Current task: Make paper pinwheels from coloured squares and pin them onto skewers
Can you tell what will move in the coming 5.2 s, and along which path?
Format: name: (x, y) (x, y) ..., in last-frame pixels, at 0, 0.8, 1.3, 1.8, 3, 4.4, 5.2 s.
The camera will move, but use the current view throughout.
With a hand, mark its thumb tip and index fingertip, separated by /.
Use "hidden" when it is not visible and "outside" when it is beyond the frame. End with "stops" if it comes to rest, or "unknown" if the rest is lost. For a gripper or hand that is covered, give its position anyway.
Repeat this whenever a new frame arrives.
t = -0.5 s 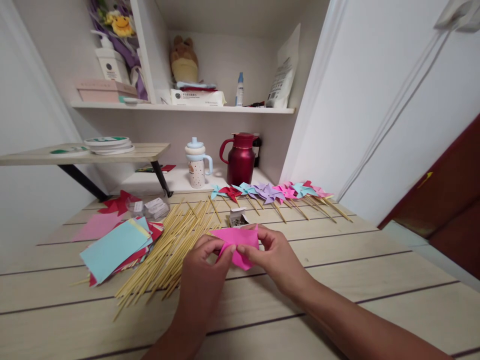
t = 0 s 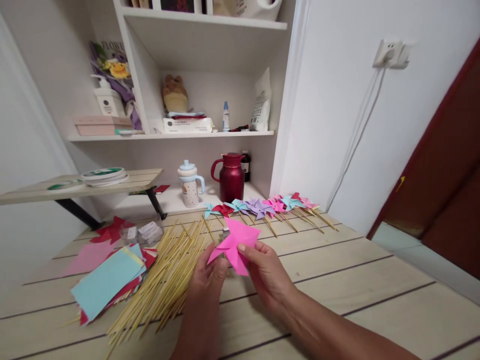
bright pink paper pinwheel: (235, 244) (229, 254) (196, 249) (211, 256) (220, 255) (220, 259) (236, 277)
right hand: (238, 247)/(235, 247) (230, 259)/(228, 255) (235, 255)/(236, 238) (231, 277)/(217, 266) (226, 268)/(236, 278) (225, 272)/(234, 281) (233, 278)/(233, 269)

